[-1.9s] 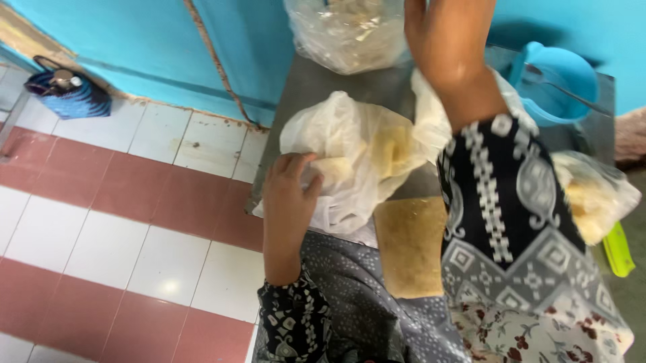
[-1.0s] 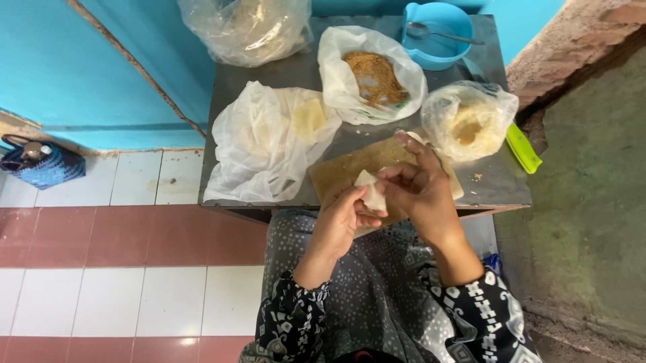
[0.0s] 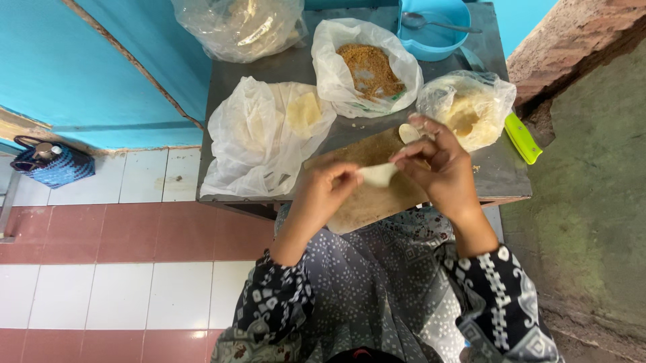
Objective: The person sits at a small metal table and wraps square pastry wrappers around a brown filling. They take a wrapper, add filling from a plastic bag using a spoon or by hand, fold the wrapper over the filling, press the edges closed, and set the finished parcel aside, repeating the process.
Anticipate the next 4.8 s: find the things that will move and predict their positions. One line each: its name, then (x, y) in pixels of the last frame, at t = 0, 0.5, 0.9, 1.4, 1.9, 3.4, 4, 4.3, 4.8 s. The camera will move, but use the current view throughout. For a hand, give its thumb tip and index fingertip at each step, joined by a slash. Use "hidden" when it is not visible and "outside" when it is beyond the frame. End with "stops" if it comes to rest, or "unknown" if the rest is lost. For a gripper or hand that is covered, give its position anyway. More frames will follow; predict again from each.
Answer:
white plastic spoon: (413, 137) (413, 137) (413, 137) (413, 137) (417, 139) (401, 122) (386, 184) (408, 162) (428, 140)
left hand: (360, 181)/(362, 174) (367, 216)/(366, 198) (372, 219)/(367, 196) (357, 199)/(354, 185) (355, 181)/(350, 179) (359, 188)/(350, 173) (359, 184)/(352, 167) (366, 180)/(361, 162) (369, 189)/(363, 181)
right hand: (402, 165)/(412, 123) (459, 155)/(462, 129) (414, 181)/(405, 153) (394, 179)/(372, 152) (427, 158)/(427, 125) (422, 138)/(420, 133) (408, 220)/(403, 205) (426, 189)/(421, 179) (399, 175)/(402, 153)

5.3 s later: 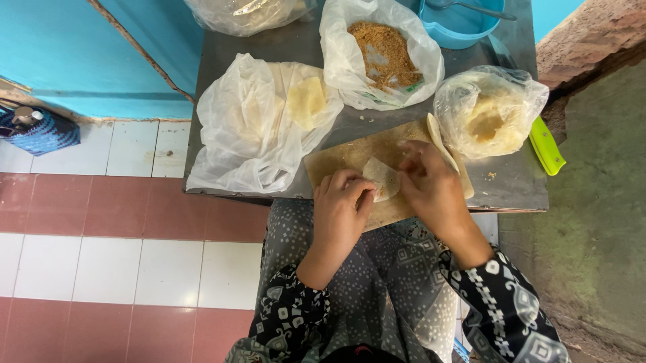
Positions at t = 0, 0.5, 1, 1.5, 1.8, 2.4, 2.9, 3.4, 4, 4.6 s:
square pale pastry wrapper: (381, 179) (377, 180) (377, 181) (378, 176) (376, 173) (374, 172) (375, 169) (371, 169) stops
left hand: (372, 193)/(371, 187) (373, 195)/(375, 188) (372, 194)/(376, 180) (377, 204)/(374, 189) (371, 187)/(369, 179) (370, 187)/(365, 181) (369, 185)/(364, 179) (366, 172)/(363, 170) (366, 189)/(358, 163) (363, 186)/(354, 153)
right hand: (400, 177)/(405, 144) (393, 181)/(392, 143) (384, 188)/(377, 153) (390, 194)/(385, 164) (382, 182)/(394, 152) (383, 183)/(380, 158) (377, 185)/(371, 158) (377, 177)/(373, 151) (377, 186)/(372, 155) (386, 191)/(379, 160)

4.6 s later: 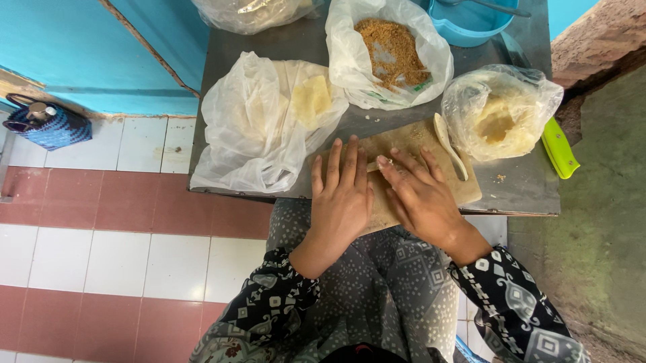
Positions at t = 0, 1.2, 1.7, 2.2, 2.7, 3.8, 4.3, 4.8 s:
square pale pastry wrapper: (373, 166) (373, 153) hidden hidden hidden hidden hidden hidden
square pale pastry wrapper: hidden hidden hidden (301, 88) (390, 166) (377, 195) stops
left hand: (367, 185)/(359, 152) (226, 132)/(195, 97) (311, 89)/(305, 78) (299, 88)/(291, 84) (372, 167)/(371, 153) (362, 191)/(357, 171) (359, 193)/(355, 176) (364, 187)/(355, 187)
right hand: (391, 191)/(384, 160) (377, 160)/(370, 123) unknown

